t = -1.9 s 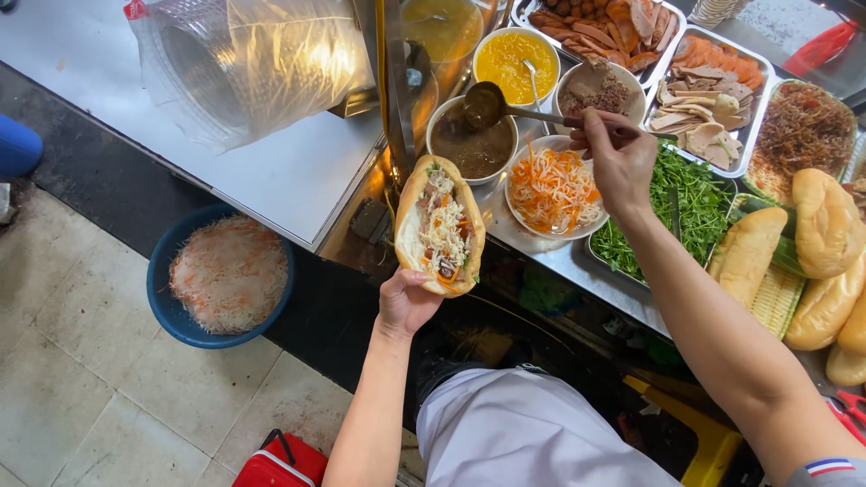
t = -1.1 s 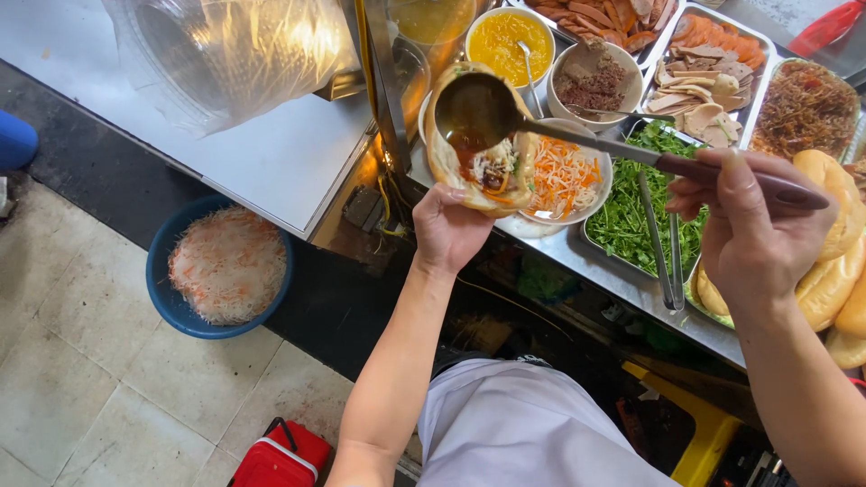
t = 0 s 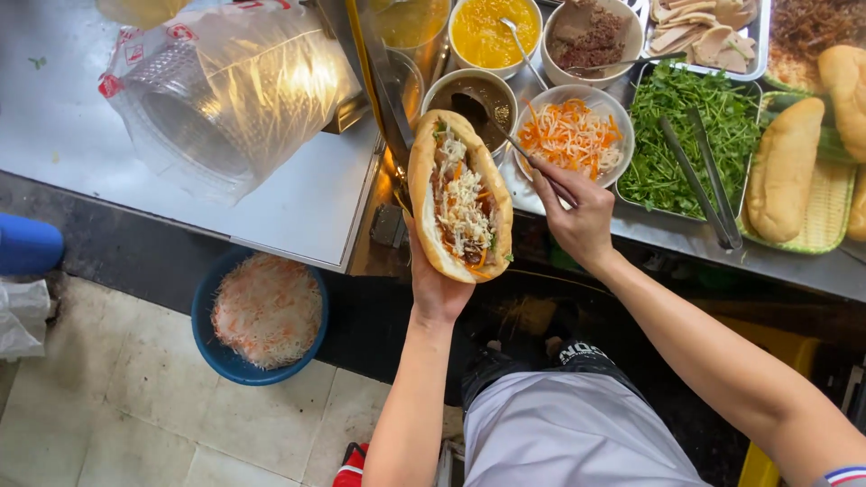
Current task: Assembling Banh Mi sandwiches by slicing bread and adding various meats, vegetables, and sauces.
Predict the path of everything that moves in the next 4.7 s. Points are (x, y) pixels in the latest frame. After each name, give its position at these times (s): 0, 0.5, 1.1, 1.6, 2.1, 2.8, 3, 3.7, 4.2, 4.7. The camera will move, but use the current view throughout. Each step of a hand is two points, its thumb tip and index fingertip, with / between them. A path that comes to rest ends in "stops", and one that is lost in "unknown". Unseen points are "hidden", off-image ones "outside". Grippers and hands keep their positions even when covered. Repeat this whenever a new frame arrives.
filled banh mi with brown sauce: (460, 198) (702, 197) outside outside outside hidden hidden hidden hidden hidden
split baguette with chili sauce: (847, 97) (847, 97) (847, 97) (847, 97) (847, 97) (847, 97) (847, 97) (860, 107) (865, 159) (641, 186)
left hand: (409, 220)/(449, 184) (687, 227)/(688, 189) outside outside outside outside outside outside outside (722, 244)/(665, 192)
right hand: (536, 178)/(539, 160) (737, 275)/(788, 210) outside outside outside (864, 434)/(847, 426) outside/(865, 432) outside outside (732, 219)/(767, 166)

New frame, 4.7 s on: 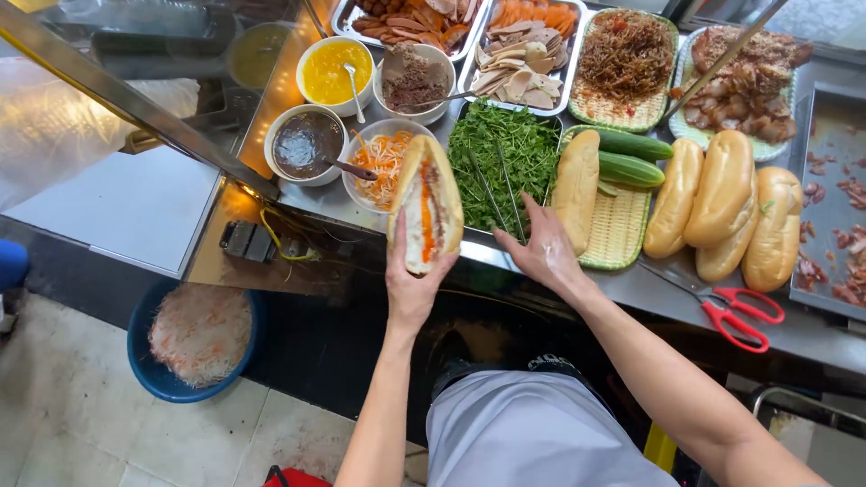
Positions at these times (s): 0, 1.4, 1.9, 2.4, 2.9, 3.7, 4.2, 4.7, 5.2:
split baguette with chili sauce: (425, 206) (458, 173) (474, 158) (458, 172) (437, 196) (459, 177) (482, 180) (507, 183) (532, 190)
metal tongs: (498, 192) (561, 184) (526, 201) (523, 222) (550, 221) (567, 179) (526, 197) (632, 213) (626, 243)
bunch of cilantro: hidden (478, 120) (458, 138) (460, 192) (439, 213) (463, 195) (488, 204) (516, 207) (541, 213)
bunch of cilantro: hidden hidden hidden hidden hidden (478, 124) (468, 149) (512, 154) (540, 162)
cucumber strip: (608, 189) (608, 189) (608, 189) (608, 189) (608, 189) (608, 189) (608, 189) (608, 189) (561, 171)
left hand: (455, 254)/(404, 208) (485, 211)/(421, 167) (508, 201)/(425, 162) (494, 211)/(410, 175) (459, 234)/(398, 194) (486, 221)/(420, 171) (509, 232)/(437, 177) (533, 238)/(470, 174) (557, 244)/(500, 178)
right hand: (497, 235)/(525, 189) (572, 216)/(583, 193) (550, 239)/(558, 211) (546, 250)/(554, 217) (569, 244)/(574, 223) (586, 210)/(594, 187) (551, 233)/(561, 202) (647, 247)/(660, 226) (652, 279)/(652, 261)

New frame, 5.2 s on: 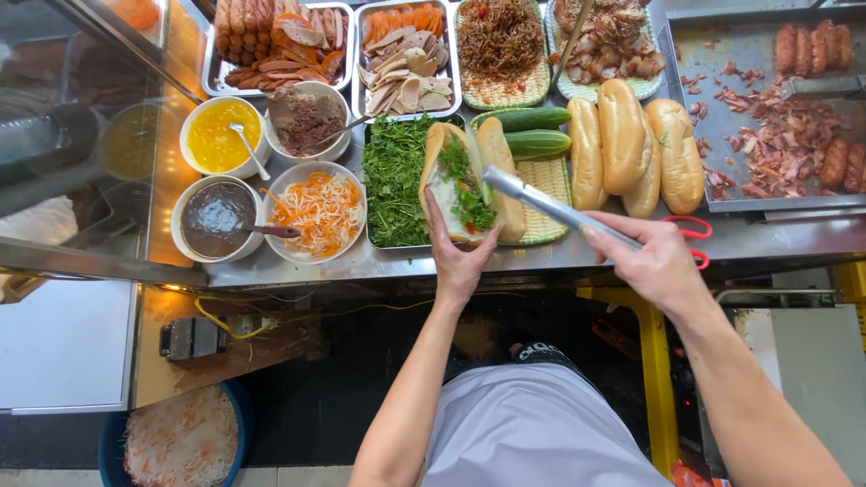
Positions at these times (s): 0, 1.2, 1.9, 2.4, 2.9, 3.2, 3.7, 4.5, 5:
split baguette with chili sauce: (459, 185) (325, 128) (279, 112) (268, 118) (287, 90) (303, 99) (336, 91) (219, 123) (286, 89)
metal tongs: (558, 210) (394, 29) (332, 54) (300, 5) (360, 79) (436, 62) (432, 72) (335, 19) (340, 72)
bunch of cilantro: (472, 208) (351, 148) (302, 128) (293, 132) (317, 111) (331, 119) hidden hidden hidden
bunch of cilantro: (453, 161) (313, 101) (255, 92) (249, 83) (272, 62) (287, 63) hidden hidden hidden
cucumber strip: (476, 162) (327, 146) (298, 135) (285, 138) hidden hidden hidden hidden hidden
brown meat slice: hidden hidden (260, 75) (251, 95) (266, 65) (282, 73) (322, 62) (185, 94) hidden
orange-edged ham slice: hidden hidden hidden (267, 26) (284, 91) (310, 103) (343, 96) (225, 122) (289, 88)
pale pork roll slice: hidden hidden hidden hidden hidden (410, 79) (359, 108) (261, 144) (320, 112)
left hand: (497, 232)/(422, 188) (376, 165)/(286, 140) (328, 142)/(239, 121) (318, 146)/(231, 129) (339, 121)/(250, 104) (351, 132)/(265, 109) (384, 136)/(296, 96) (273, 152)/(178, 141) (340, 129)/(243, 97)
right hand: (591, 236)/(585, 218) (413, 42)/(411, 24) (363, 47)/(363, 38) (322, 19)/outside (394, 76)/(389, 61) (458, 76)/(456, 52) (471, 70)/(458, 48) (347, 32)/(354, 20) (365, 84)/(371, 65)

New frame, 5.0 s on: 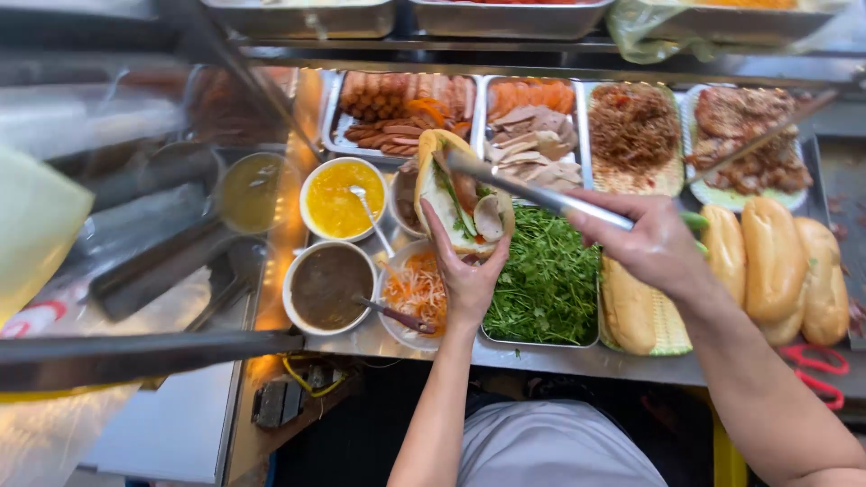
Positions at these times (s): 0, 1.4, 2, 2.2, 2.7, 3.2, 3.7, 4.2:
split baguette with chili sauce: (463, 195) outside (861, 270) outside outside outside outside outside
metal tongs: (539, 195) outside outside outside outside outside outside outside
orange-edged ham slice: (464, 192) (857, 291) (839, 268) (856, 253) outside outside (860, 222) outside
pale pork roll slice: (489, 218) (845, 332) (827, 310) (842, 294) outside outside (853, 256) (862, 238)
long pink ham strip: (447, 176) (862, 297) (843, 273) (855, 256) outside outside (848, 230) (849, 213)
clump of shaved grilled meat: hidden (841, 176) (841, 176) (840, 169) outside outside (840, 192) (844, 175)
left hand: (509, 239)/(420, 200) (861, 289)/(856, 268) (839, 263)/(834, 247) (850, 249)/(852, 232) (858, 213)/outside (856, 216)/outside (832, 217)/(845, 198) (830, 201)/(849, 183)
right hand: (574, 218)/(571, 191) outside outside outside outside outside outside outside

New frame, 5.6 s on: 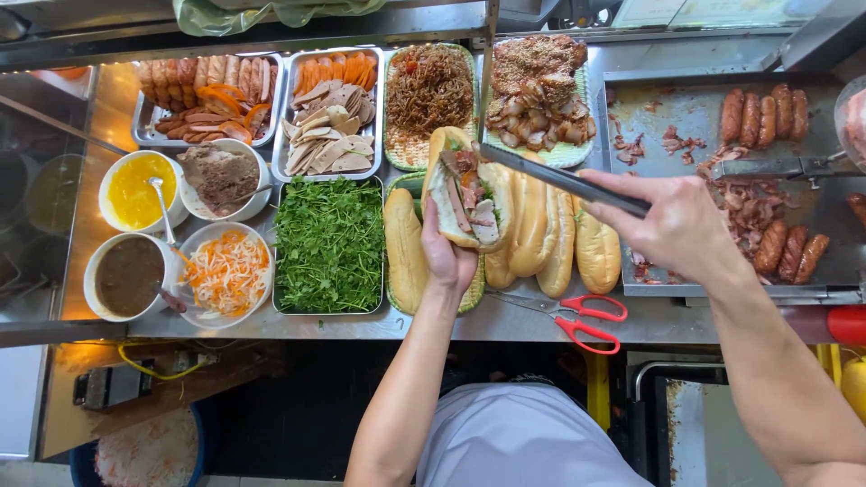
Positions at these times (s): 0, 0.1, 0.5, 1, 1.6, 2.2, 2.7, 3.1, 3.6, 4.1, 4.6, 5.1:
split baguette with chili sauce: (467, 189) (471, 191) (463, 213) (450, 203) (420, 221) (132, 309) (43, 285) (33, 252) (94, 218) (112, 252) (120, 281) (97, 380)
metal tongs: (562, 180) (553, 200) (563, 148) (569, 152) (522, 269) outside outside outside (16, 175) (146, 276) (138, 285) (204, 309)
pale pork roll slice: (484, 221) (490, 225) (481, 246) (470, 230) hidden hidden hidden hidden hidden hidden hidden hidden
long pink ham strip: (456, 204) (462, 208) (452, 230) (441, 216) (410, 235) (125, 327) (37, 303) (26, 270) (88, 233) (108, 269) (112, 300) hidden
clump of shaved grilled meat: (461, 162) (464, 164) (458, 188) (446, 178) (402, 191) (114, 270) (28, 251) (22, 215) hidden hidden hidden hidden
clump of pale meat floss: hidden hidden hidden hidden hidden hidden outside outside outside (38, 299) (137, 293) (124, 379)
left hand: (429, 199)/(454, 173) (432, 203)/(457, 175) (423, 228)/(449, 197) (414, 214)/(438, 185) (383, 250)/(404, 221) (70, 344)/(103, 285) outside/(32, 266) outside/(22, 232) (43, 237)/(77, 199) (59, 275)/(103, 233) (62, 310)/(106, 265) (39, 433)/(71, 377)
right hand: (592, 215)/(593, 175) (587, 235)/(583, 197) (580, 168)/(580, 137) (595, 179)/(595, 146) (562, 304)/(544, 260) (44, 55)/(41, 11) outside outside (44, 198)/(35, 155) (165, 310)/(163, 260) (164, 326)/(156, 274) (246, 319)/(241, 294)

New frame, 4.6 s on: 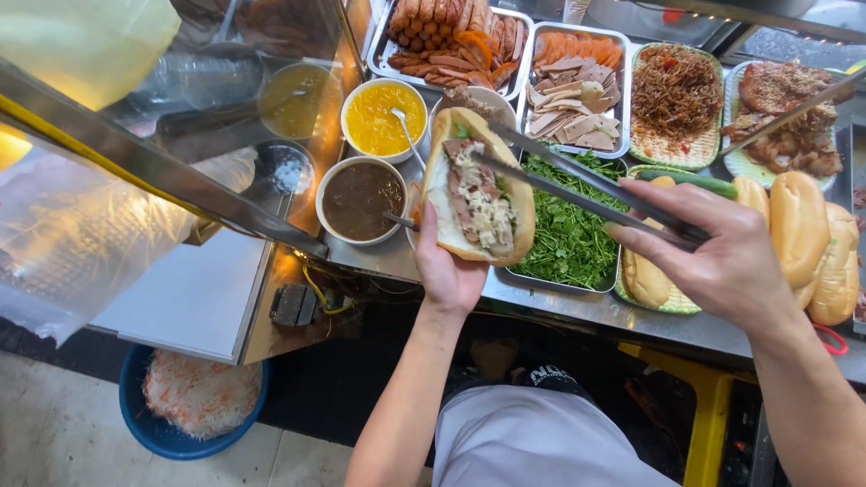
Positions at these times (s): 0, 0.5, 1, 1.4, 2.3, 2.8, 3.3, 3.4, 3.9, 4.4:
split baguette with chili sauce: (478, 187) (418, 283) (409, 291) (406, 250) (407, 254) (445, 235) (425, 242) (411, 246) (403, 268) (416, 248)
metal tongs: (585, 189) (505, 238) (500, 228) (530, 222) (539, 233) (517, 253) (535, 253) (552, 225) (513, 226) (550, 230)
clump of pale meat floss: (484, 203) (416, 290) (413, 299) (414, 255) (416, 260) (463, 258) (441, 258) (427, 261) (418, 284) (433, 261)
clump of pickled carrot and daikon: hidden hidden (458, 219) (449, 195) (465, 212) (428, 231) (413, 218) (399, 223) (392, 248) (409, 225)
left hand: (423, 202)/(451, 168) (378, 321)/(387, 274) (367, 325)/(380, 280) (366, 272)/(380, 236) (369, 276)/(379, 240) (402, 263)/(420, 223) (382, 272)/(398, 231) (371, 278)/(387, 237) (364, 299)/(379, 258) (379, 274)/(392, 235)
right hand: (619, 236)/(623, 181) (552, 257)/(543, 231) (523, 249)/(519, 223) (561, 251)/(562, 217) (566, 259)/(563, 230) (558, 282)/(555, 242) (574, 284)/(571, 242) (578, 265)/(579, 224) (536, 245)/(533, 222) (582, 265)/(582, 226)

